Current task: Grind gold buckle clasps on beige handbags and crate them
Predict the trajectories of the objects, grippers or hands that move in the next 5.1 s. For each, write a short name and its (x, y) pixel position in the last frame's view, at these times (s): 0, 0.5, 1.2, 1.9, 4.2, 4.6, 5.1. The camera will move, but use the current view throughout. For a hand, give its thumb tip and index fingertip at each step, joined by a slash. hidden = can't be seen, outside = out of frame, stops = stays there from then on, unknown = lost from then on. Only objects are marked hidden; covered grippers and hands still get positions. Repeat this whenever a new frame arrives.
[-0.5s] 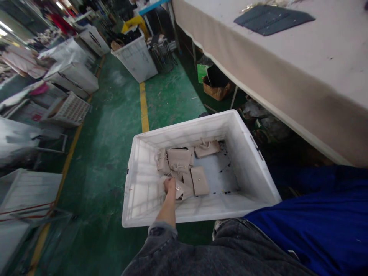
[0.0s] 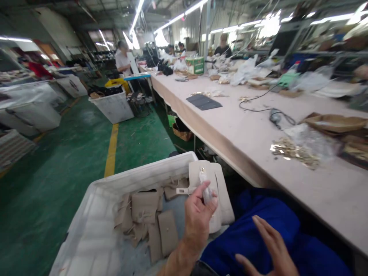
beige handbag: (210, 193) outside outside outside outside outside outside
right hand: (246, 253)/(260, 222) outside outside outside outside outside outside/(365, 239)

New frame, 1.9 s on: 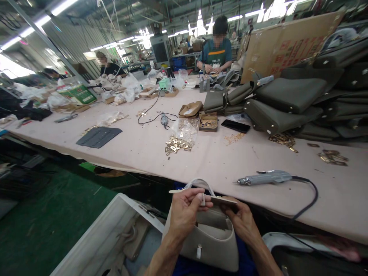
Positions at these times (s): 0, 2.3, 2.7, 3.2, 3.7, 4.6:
beige handbag: (207, 234) (198, 215) (196, 225) (191, 230) (189, 231) (187, 231)
gold buckle clasp: hidden (273, 146) (204, 201) (191, 214) (190, 216) (189, 217)
left hand: (206, 195)/(205, 191) (196, 205)/(196, 208) (195, 209)/(197, 208) (192, 214)/(197, 209) (190, 216)/(196, 210) (190, 214)/(186, 210)
right hand: (222, 204)/(218, 200) (275, 149)/(275, 149) (209, 200)/(207, 196) (191, 206)/(188, 208) (190, 207)/(187, 207) (195, 213)/(185, 212)

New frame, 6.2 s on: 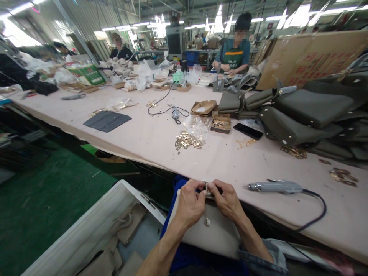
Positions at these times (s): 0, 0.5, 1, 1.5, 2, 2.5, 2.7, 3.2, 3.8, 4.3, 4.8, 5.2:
beige handbag: (208, 228) (207, 225) (207, 224) (198, 223) (198, 217) (195, 214) (195, 216) (196, 221) stops
gold buckle clasp: (208, 190) (209, 188) (209, 187) (200, 188) (197, 184) (196, 182) (196, 182) (196, 183) (199, 184) stops
gold clasp backing plate: hidden hidden hidden hidden hidden (194, 147) (193, 151) (191, 153) (200, 181) stops
left hand: (207, 191)/(209, 188) (213, 187)/(215, 189) (210, 186)/(212, 189) (203, 188)/(207, 195) (198, 182)/(201, 188) (198, 181)/(200, 188) (197, 181)/(200, 187) (197, 181)/(201, 187) (198, 185)/(205, 183) stops
right hand: (209, 184)/(212, 195) (211, 180)/(212, 190) (210, 179)/(211, 189) (201, 182)/(204, 192) (201, 156)/(202, 159) (198, 149)/(198, 147) (195, 152)/(195, 151) (191, 153)/(192, 155) (203, 177)/(201, 177) stops

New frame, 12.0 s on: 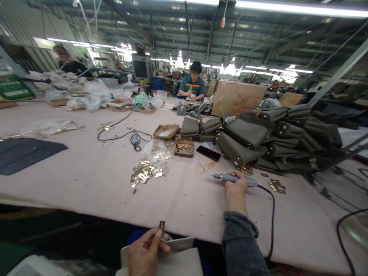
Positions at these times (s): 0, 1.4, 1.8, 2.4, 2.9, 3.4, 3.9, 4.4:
beige handbag: (170, 261) outside outside outside outside outside outside outside
gold buckle clasp: (162, 227) (160, 238) (160, 239) (159, 240) (159, 238) (159, 239) (158, 240) (156, 240)
gold clasp backing plate: (162, 226) (160, 237) (160, 238) (159, 239) stops
gray corded rotary tool: (236, 179) (200, 218) (200, 220) (200, 221) (197, 229) (186, 236) (170, 227) (178, 228)
left hand: (165, 226)/(167, 229) (160, 236)/(166, 249) (160, 237)/(165, 251) (159, 237)/(165, 252) (159, 237)/(165, 250) (159, 241)/(164, 251) (159, 241)/(164, 247) (157, 242)/(161, 247)
right hand: (237, 171)/(242, 176) (197, 210)/(201, 205) (195, 211)/(200, 206) (195, 213)/(200, 207) (189, 218)/(194, 215) (171, 224)/(176, 224) (151, 225)/(158, 218) (161, 220)/(165, 218)

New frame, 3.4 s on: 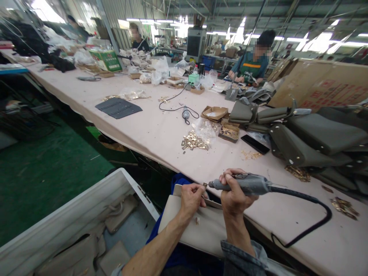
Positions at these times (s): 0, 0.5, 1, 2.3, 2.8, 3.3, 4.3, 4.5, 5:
beige handbag: (198, 225) (198, 226) (197, 227) (196, 230) (198, 232) (199, 229) (212, 208) (213, 202) (215, 199)
gold buckle clasp: (205, 186) (204, 186) (203, 185) (202, 188) (203, 189) (204, 189) (211, 182) stops
gold clasp backing plate: (205, 186) (204, 185) (203, 185) (202, 187) (204, 188) (205, 189) (211, 182) stops
gray corded rotary tool: (241, 184) (228, 174) (236, 176) (215, 167) (219, 169) (280, 186) (289, 177) (290, 176) (278, 168)
left hand: (205, 187)/(207, 194) (206, 186)/(207, 192) (204, 186)/(205, 191) (204, 187)/(205, 194) (205, 188)/(206, 195) (210, 190)/(210, 191) (216, 185)/(213, 188) stops
right hand: (229, 173)/(233, 175) (214, 168)/(218, 167) (222, 168)/(225, 168) (199, 163)/(205, 166) (203, 166)/(208, 169) (272, 173)/(277, 176) unknown

